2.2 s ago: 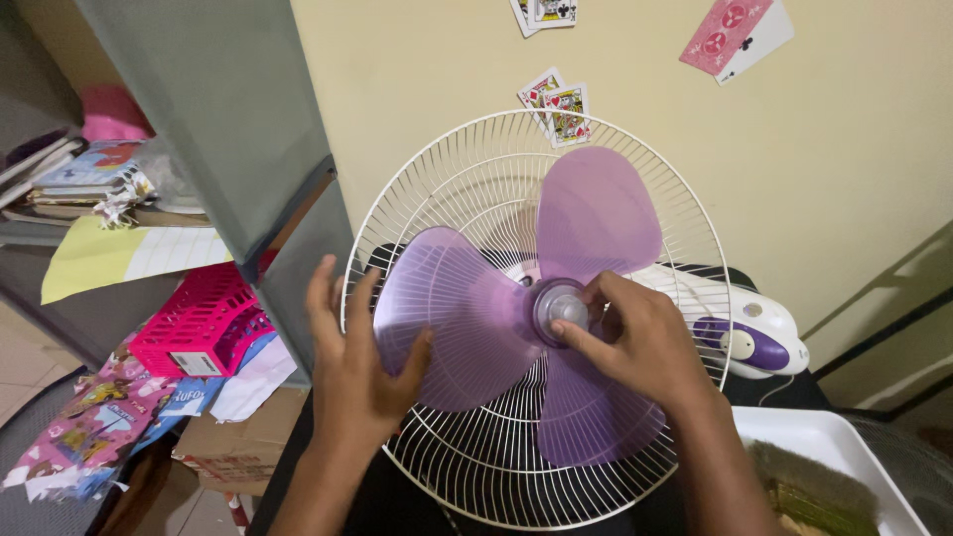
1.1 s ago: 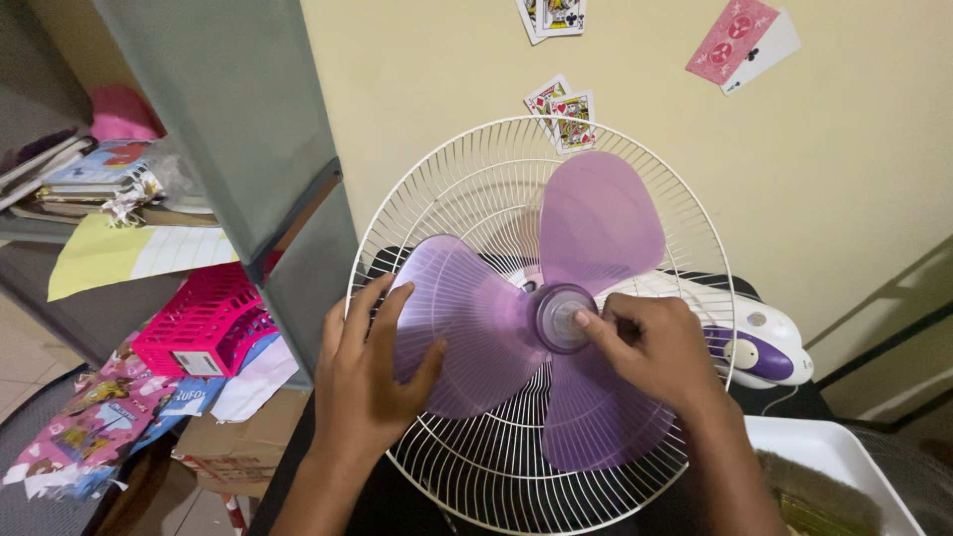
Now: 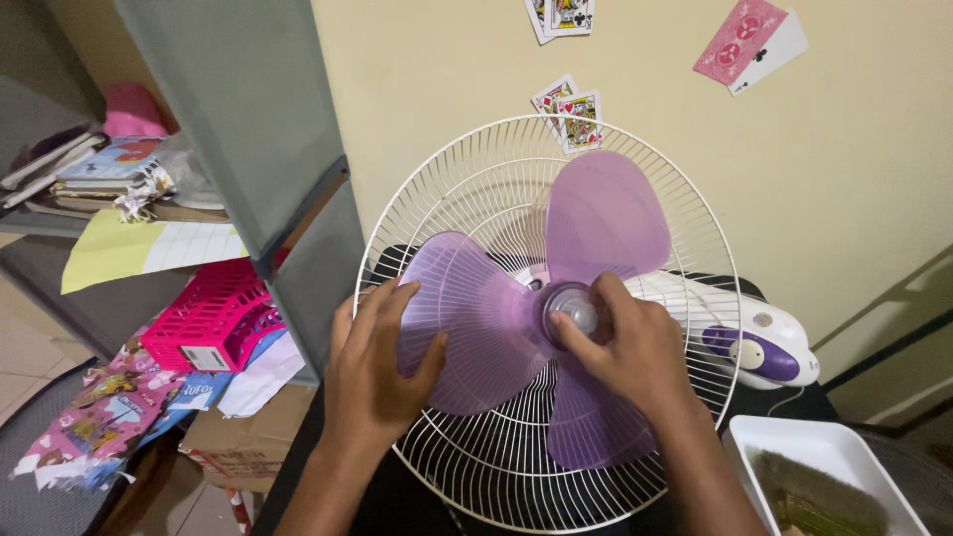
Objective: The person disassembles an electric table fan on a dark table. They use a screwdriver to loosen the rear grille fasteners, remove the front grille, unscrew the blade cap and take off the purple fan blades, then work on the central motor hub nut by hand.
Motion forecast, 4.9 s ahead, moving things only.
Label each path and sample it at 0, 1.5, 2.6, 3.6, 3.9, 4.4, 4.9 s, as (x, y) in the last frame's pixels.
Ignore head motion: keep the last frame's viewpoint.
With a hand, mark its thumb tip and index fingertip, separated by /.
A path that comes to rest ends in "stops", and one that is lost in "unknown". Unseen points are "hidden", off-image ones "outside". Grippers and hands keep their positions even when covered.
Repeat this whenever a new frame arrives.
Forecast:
right hand: (559, 320)/(593, 305) (593, 322)/(615, 325) (578, 344)/(577, 304) (581, 340)/(580, 301) (593, 318)/(609, 323) (572, 335)/(586, 309) (586, 321)/(615, 344)

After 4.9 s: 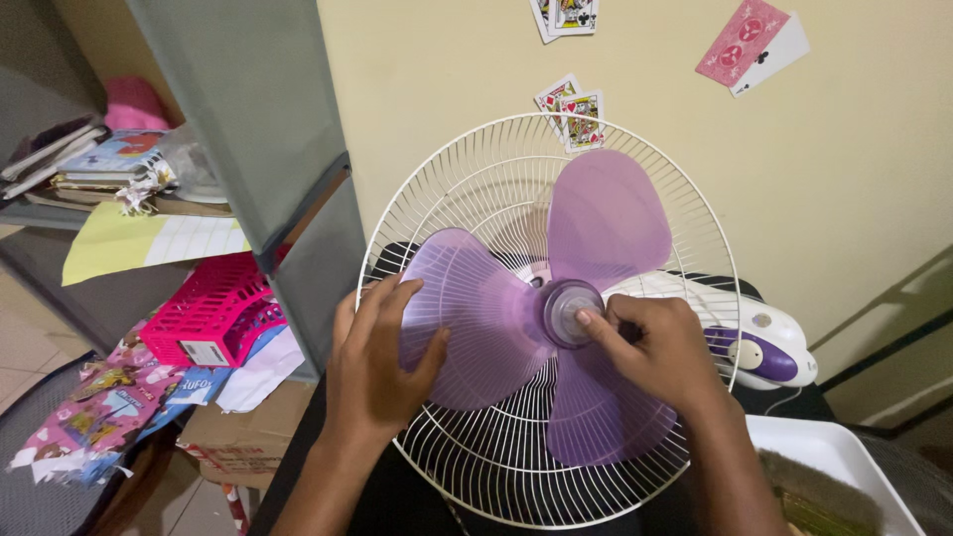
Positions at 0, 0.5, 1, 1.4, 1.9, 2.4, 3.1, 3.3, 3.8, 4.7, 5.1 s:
translucent round blade cap: (575, 314) (575, 315) (574, 315) (575, 316) (576, 315) (577, 315) (615, 296) (592, 297) (599, 313) outside outside
left hand: (447, 335)/(416, 277) (446, 336)/(415, 279) (446, 338)/(416, 279) (445, 338)/(414, 281) (445, 338)/(416, 281) (513, 410)/(486, 317) (513, 446)/(520, 340) (522, 453)/(520, 340) (546, 434)/(541, 349) outside outside
right hand: (587, 319)/(616, 342) (584, 336)/(578, 299) (595, 318)/(610, 330) (579, 348)/(568, 299) (596, 315)/(619, 321) (577, 340)/(580, 294) (626, 279)/(603, 292) (618, 280)/(586, 292) (622, 316)/(612, 277) outside outside

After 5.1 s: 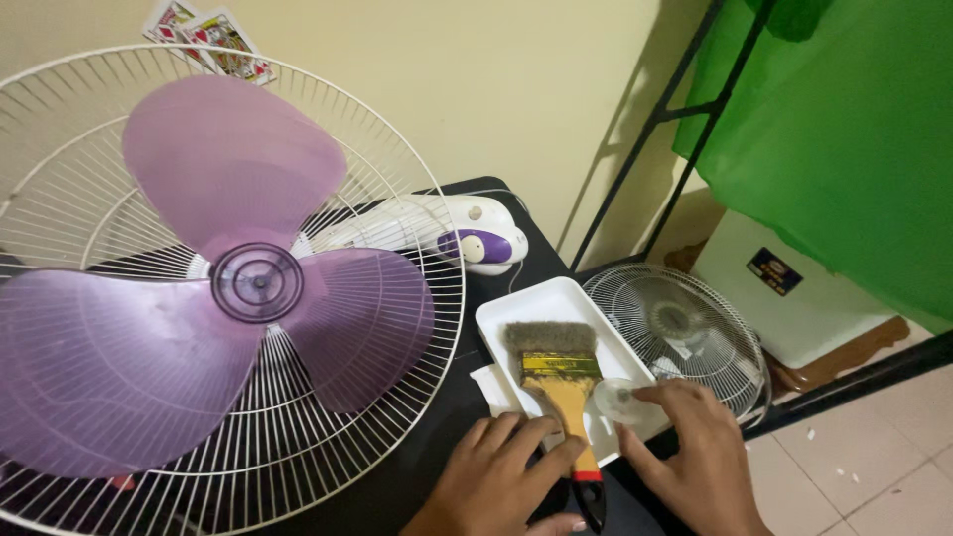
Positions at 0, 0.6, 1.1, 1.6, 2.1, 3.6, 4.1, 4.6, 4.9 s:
purple three-blade fan propeller: (256, 283) (256, 283) (256, 283) (256, 283) (261, 280) (275, 274) (279, 285) (270, 285) (269, 286)
left hand: (578, 530)/(576, 442) (565, 527)/(567, 444) (453, 451)/(433, 392) (158, 385)/(121, 346) outside outside outside (17, 402)/outside (15, 375)/outside
right hand: (625, 431)/(645, 395) (630, 427)/(651, 404) (559, 395)/(561, 361) (325, 343)/(318, 264) (289, 340)/(276, 229) (291, 332)/(269, 231) (314, 337)/(256, 250) (303, 333)/(279, 231) (314, 309)/(345, 290)

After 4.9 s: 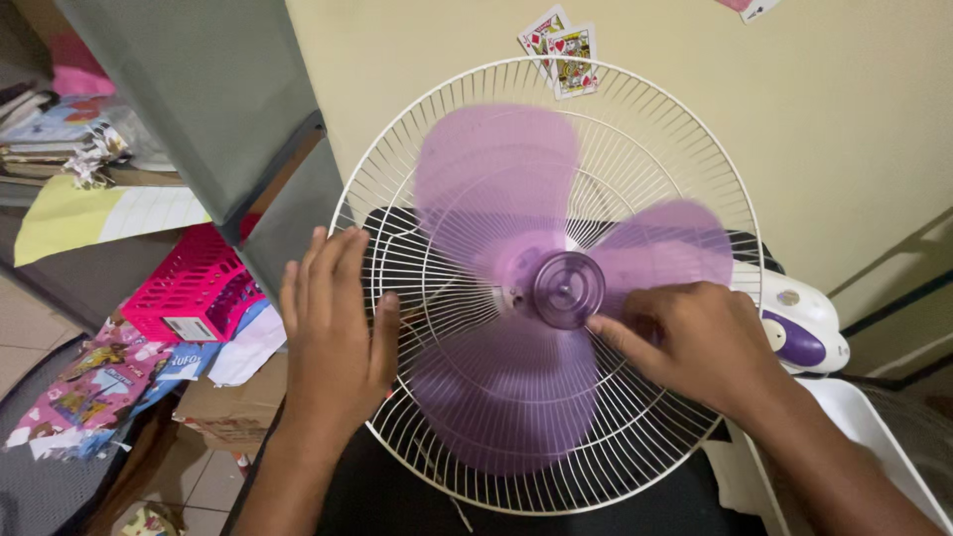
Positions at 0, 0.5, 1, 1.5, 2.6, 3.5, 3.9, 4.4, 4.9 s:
purple three-blade fan propeller: (566, 289) (565, 290) (569, 293) (577, 296) (687, 345) outside outside outside outside
left hand: (390, 296)/(364, 239) (402, 309)/(395, 276) (432, 322)/(449, 271) (513, 324)/(547, 253) (563, 332)/(554, 281) (715, 439)/(719, 375) (698, 412)/(727, 380) (736, 497)/(760, 456) (698, 455)/(711, 424)
right hand: (598, 327)/(625, 318) (600, 366)/(629, 358) (575, 348)/(602, 249) (529, 333)/(583, 242) (648, 392)/(661, 280) outside outside/(939, 486) outside/(909, 472) outside/(892, 476)

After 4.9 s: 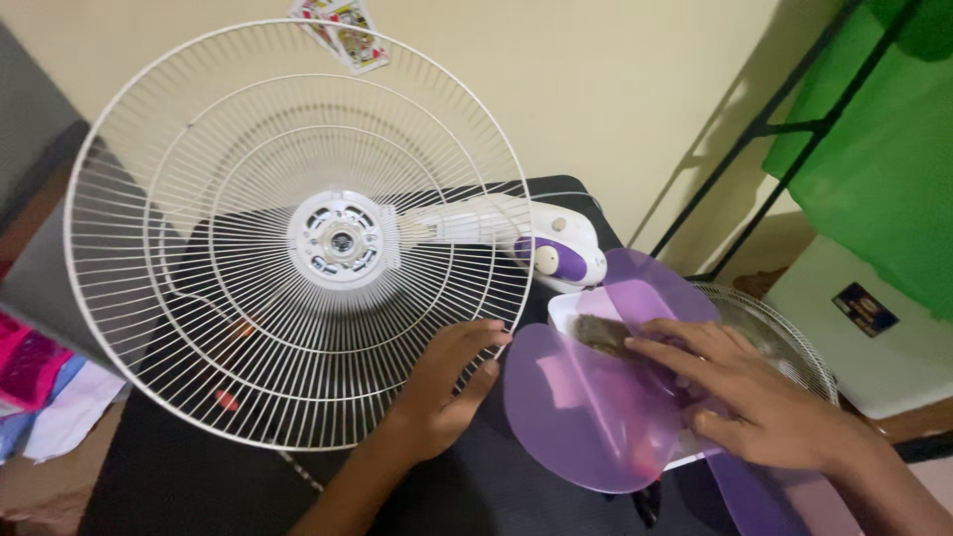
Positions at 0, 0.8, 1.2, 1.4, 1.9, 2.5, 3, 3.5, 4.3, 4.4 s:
purple three-blade fan propeller: (673, 362) (687, 371) (716, 377) (720, 377) (704, 378) (697, 389) (551, 297) stops
red and black screwdriver: (270, 439) (270, 439) (270, 439) (270, 439) (270, 439) (270, 439) (270, 439) (264, 455) (418, 421) (435, 342)
left hand: (497, 368)/(505, 339) (478, 397)/(485, 377) (582, 424)/(580, 372) (599, 419)/(602, 381) (589, 423)/(576, 357) (496, 450)/(499, 408) (226, 399)/(210, 392) (148, 357)/(124, 321) (119, 384)/(83, 329) (123, 393)/(83, 337)
right hand: (695, 428)/(628, 339) (661, 393)/(669, 329) (682, 390)/(711, 344) (690, 393)/(724, 341) (711, 403)/(721, 347) (705, 402)/(716, 355) (534, 481)/(537, 430) (325, 535)/(312, 482) (416, 447)/(456, 437) (426, 376)/(462, 392)

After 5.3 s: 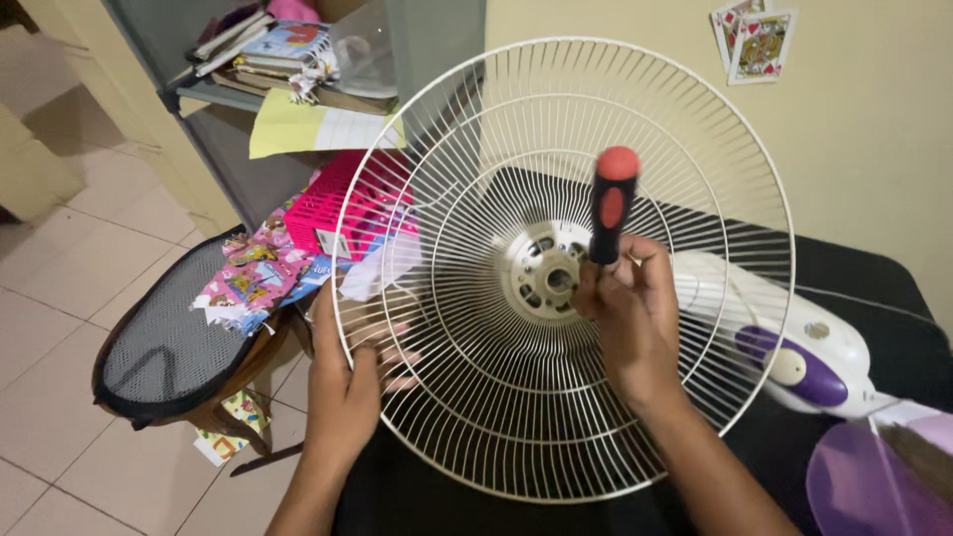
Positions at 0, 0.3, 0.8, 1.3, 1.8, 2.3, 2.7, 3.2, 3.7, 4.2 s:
white table fan body with rear wire grille: (554, 275) (546, 279) (544, 283) (535, 286) (533, 288) (535, 282) stops
red and black screwdriver: (603, 253) (657, 201) (637, 215) (655, 244) (650, 271) (644, 280) (643, 283) (635, 313) (646, 321) (646, 319)
left hand: (364, 339)/(331, 272) (347, 346)/(311, 260) (495, 318)/(473, 240) (504, 308)/(481, 237) (495, 319)/(484, 256) (516, 329)/(499, 262) (516, 327)/(510, 268) (514, 331)/(508, 264) (523, 331)/(521, 266) (519, 335)/(522, 265)
right hand: (609, 267)/(608, 247) (674, 205)/(653, 168) (635, 220)/(641, 183) (628, 236)/(729, 168) (633, 266)/(710, 221) (627, 280)/(694, 228) (631, 284)/(690, 256) (627, 329)/(654, 292) (655, 357)/(679, 307) (670, 357)/(688, 325)

